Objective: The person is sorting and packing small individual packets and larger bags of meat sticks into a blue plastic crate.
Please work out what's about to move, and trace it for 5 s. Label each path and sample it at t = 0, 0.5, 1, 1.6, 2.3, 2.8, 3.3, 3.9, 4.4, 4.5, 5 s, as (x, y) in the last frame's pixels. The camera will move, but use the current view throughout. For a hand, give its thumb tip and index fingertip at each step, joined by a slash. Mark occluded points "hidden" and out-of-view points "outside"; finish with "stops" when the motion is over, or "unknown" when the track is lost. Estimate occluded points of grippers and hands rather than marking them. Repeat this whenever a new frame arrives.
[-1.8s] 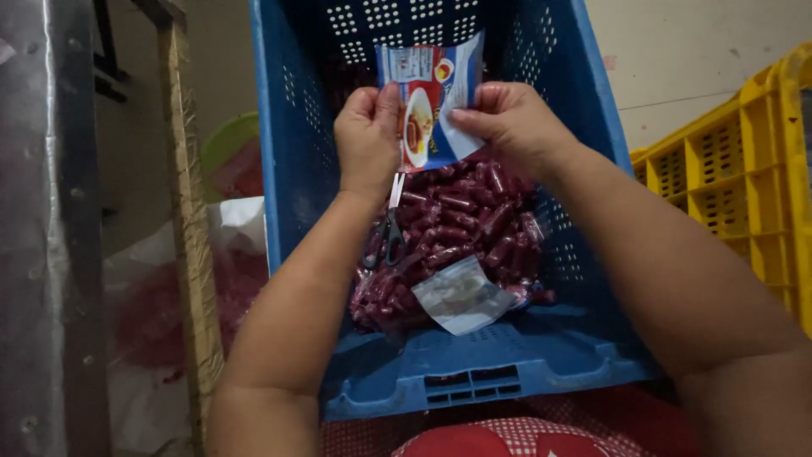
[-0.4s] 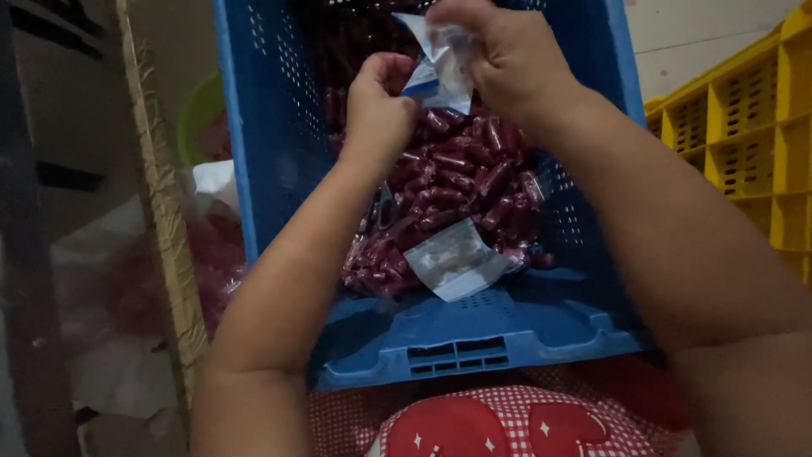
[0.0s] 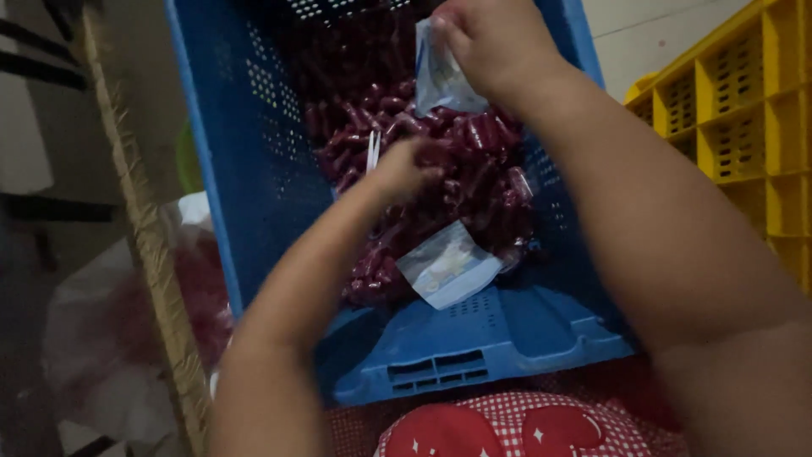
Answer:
printed plastic pouch: (441, 70) (432, 58) (411, 74) (384, 74) (362, 64) (366, 49) outside outside outside stops
wrapped red meat stick: hidden (417, 144) (399, 88) (386, 80) (368, 69) (396, 78) (462, 3) (467, 2) (454, 17) (455, 15) (461, 14)
wrapped red meat stick: hidden hidden hidden hidden hidden hidden hidden hidden hidden (397, 97) outside
left hand: (442, 174)/(446, 149) (424, 163)/(426, 152) (408, 104)/(395, 83) (399, 102)/(384, 103) (345, 77)/(329, 91) (364, 96)/(355, 95) outside (359, 44)/(347, 27) (416, 136)/(411, 110) (408, 105)/(403, 100) (375, 20)/outside
right hand: (435, 20)/(449, 45) (451, 20)/outside (413, 37)/(395, 18) (389, 67)/(372, 43) (377, 42)/(378, 61) outside/(356, 26) outside outside outside outside outside

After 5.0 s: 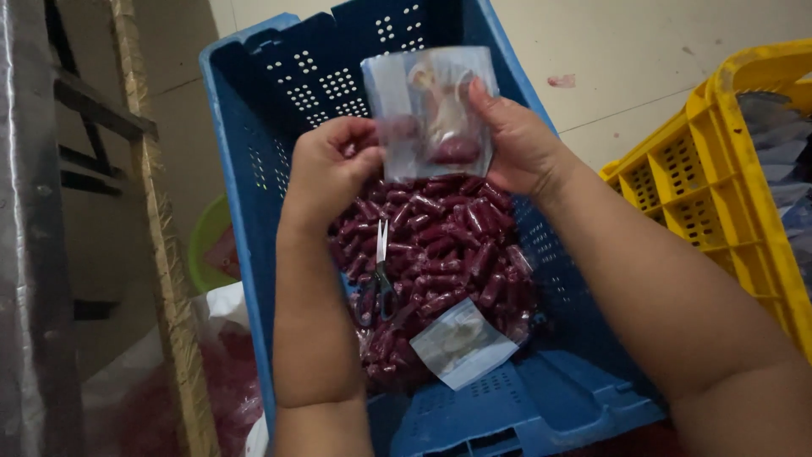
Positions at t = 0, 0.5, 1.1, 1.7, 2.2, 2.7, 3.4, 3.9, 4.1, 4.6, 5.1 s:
printed plastic pouch: (429, 112) (436, 130) (430, 124) (436, 118) (428, 124) (443, 119) (444, 116) (446, 108) (442, 114) (424, 140) (429, 142)
wrapped red meat stick: (455, 151) (455, 171) (445, 148) (457, 156) (449, 162) (467, 162) (459, 156) (458, 157) (456, 158) (442, 185) (442, 191)
wrapped red meat stick: (391, 129) (416, 147) (440, 128) (454, 135) (445, 141) (465, 142) (462, 134) (461, 134) (457, 137) (441, 166) (443, 173)
wrapped red meat stick: hidden hidden hidden (391, 187) (403, 124) (456, 117) (461, 105) (461, 108) (456, 113) (438, 145) (444, 155)
wrapped red meat stick: hidden hidden hidden hidden hidden hidden hidden (358, 134) (349, 117) (399, 127) (419, 131)
left hand: (385, 156)/(389, 134) (433, 147)/(434, 143) (388, 172)/(387, 155) (403, 196)/(401, 192) (385, 134)/(373, 138) (377, 143)/(347, 130) (421, 231)/(414, 222) (370, 158)/(346, 97) (345, 118)/(331, 93) (393, 124)/(383, 134) (416, 132)/(404, 152)
right hand: (468, 83)/(426, 91) (445, 127)/(432, 120) (472, 87)/(424, 100) (488, 72)/(431, 89) (482, 84)/(418, 96) (464, 98)/(449, 93) (496, 66)/(446, 82) (508, 57)/(445, 81) (501, 57)/(438, 82) (447, 103)/(424, 114) (443, 112)/(421, 118)

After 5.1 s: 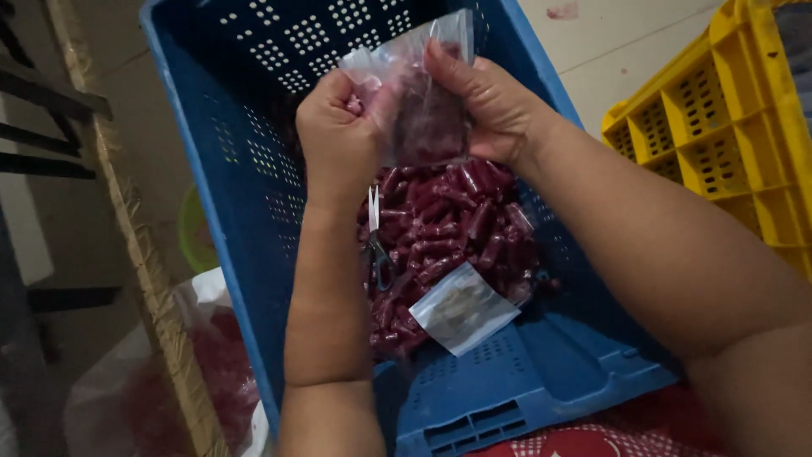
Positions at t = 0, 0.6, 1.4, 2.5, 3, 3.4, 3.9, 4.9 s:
printed plastic pouch: (412, 91) (430, 71) (448, 36) (454, 27) (431, 44) (433, 67) (417, 101) (395, 105)
wrapped red meat stick: (431, 147) (442, 114) (448, 111) (447, 96) (436, 105) (440, 108) (435, 127) hidden
wrapped red meat stick: (431, 127) (446, 86) (450, 84) (455, 71) (440, 78) (443, 82) (435, 102) hidden
wrapped red meat stick: (431, 105) (449, 59) (451, 57) (463, 44) (446, 50) (445, 54) (433, 78) hidden
wrapped red meat stick: (400, 79) (449, 32) (453, 27) (468, 16) (450, 23) (446, 28) (430, 54) hidden
wrapped red meat stick: hidden hidden (334, 64) outside outside (447, 5) (427, 31) hidden
left hand: (397, 81)/(385, 106) (425, 149)/(422, 112) (321, 78)/(315, 62) (315, 67)/(323, 72) (326, 45)/(349, 63) (294, 67)/(287, 84) (136, 296)/(171, 311) (399, 92)/(346, 76)
right hand: (426, 54)/(403, 63) (480, 5)/(432, 16) outside/(416, 3) outside/(451, 4) outside/(432, 7) outside/(435, 11) (444, 11)/(427, 30) (430, 36)/(387, 46)

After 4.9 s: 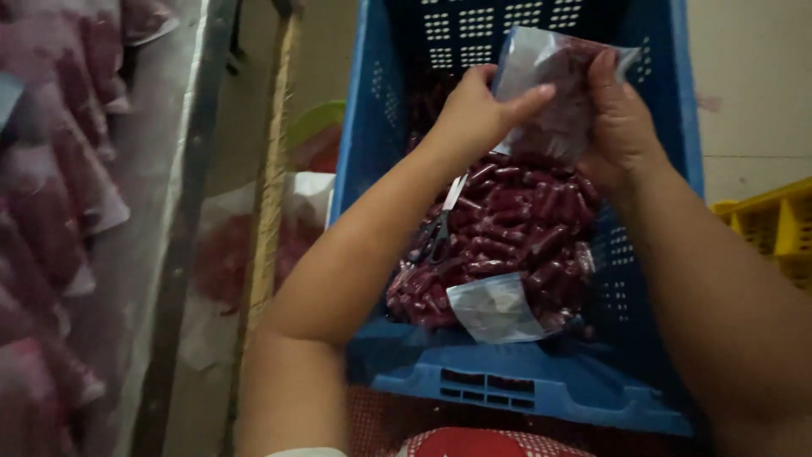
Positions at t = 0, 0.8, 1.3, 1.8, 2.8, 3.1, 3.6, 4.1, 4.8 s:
printed plastic pouch: (556, 96) (434, 85) (424, 99) stops
printed plastic pouch: (495, 308) (495, 308) (495, 308) (498, 309) (500, 125) (503, 126) (506, 98) (486, 167) (496, 147)
left hand: (549, 95)/(500, 69) (431, 57)/(418, 44) (480, 226)/(484, 215) (493, 303)/(486, 273) (479, 148)/(495, 129) (500, 146)/(494, 133) (481, 120)/(478, 122) (483, 171)/(479, 161) (499, 139)/(496, 139)
right hand: (604, 59)/(554, 56) (612, 59)/(607, 60) (572, 87)/(566, 78) (536, 111)/(527, 109) (507, 139)/(494, 136) (504, 136)/(493, 137) (520, 124)/(515, 103) (504, 161)/(481, 144) (497, 156)/(508, 160)

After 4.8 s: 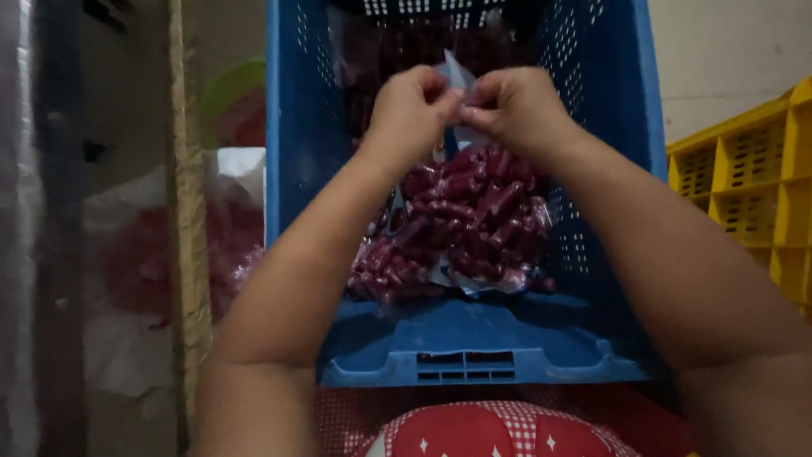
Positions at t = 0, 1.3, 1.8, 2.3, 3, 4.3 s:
printed plastic pouch: (457, 102) (513, 90) (516, 96) (519, 100) (498, 103) (492, 54)
wrapped red meat stick: hidden hidden hidden (441, 89) hidden (480, 96)
left hand: (458, 92)/(454, 92) (450, 182)/(442, 176) (450, 197)/(438, 186) (428, 92)/(426, 82) (471, 113)/(469, 116) (464, 114)/(454, 110)
right hand: (456, 112)/(468, 116) (524, 56)/(499, 40) (515, 56)/(499, 42) (515, 55)/(502, 36) (489, 68)/(475, 52) (497, 47)/(479, 47)

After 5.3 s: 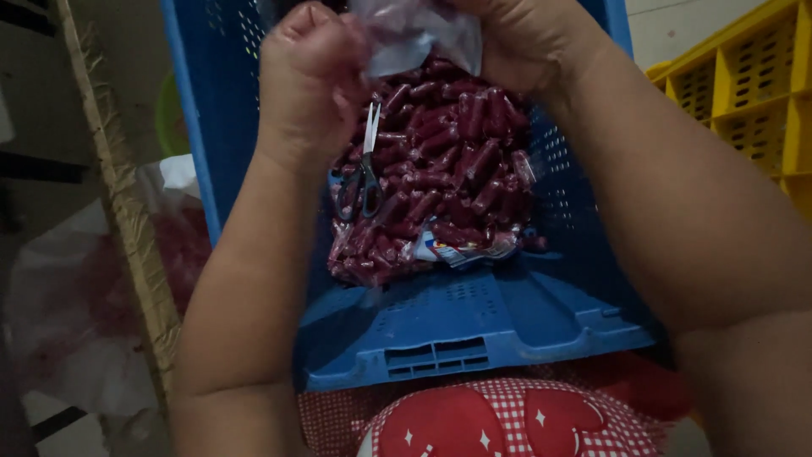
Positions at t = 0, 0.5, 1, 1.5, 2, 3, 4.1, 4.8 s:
printed plastic pouch: (416, 32) (419, 54) (420, 4) outside outside (413, 3) outside (384, 6)
wrapped red meat stick: (396, 19) (383, 34) (406, 14) outside (421, 20) (432, 21) (425, 26) (413, 77)
wrapped red meat stick: hidden hidden hidden hidden (295, 6) outside outside (410, 46)
wrapped red meat stick: hidden hidden hidden hidden hidden hidden outside (330, 19)
left hand: (365, 43)/(336, 54) (353, 43)/(330, 43) (430, 201)/(421, 189) (422, 146)/(402, 150) (318, 28)/(310, 4) (364, 89)/(357, 67) outside (370, 28)/(347, 2)
right hand: (429, 5)/outside (423, 30)/(408, 2) unknown

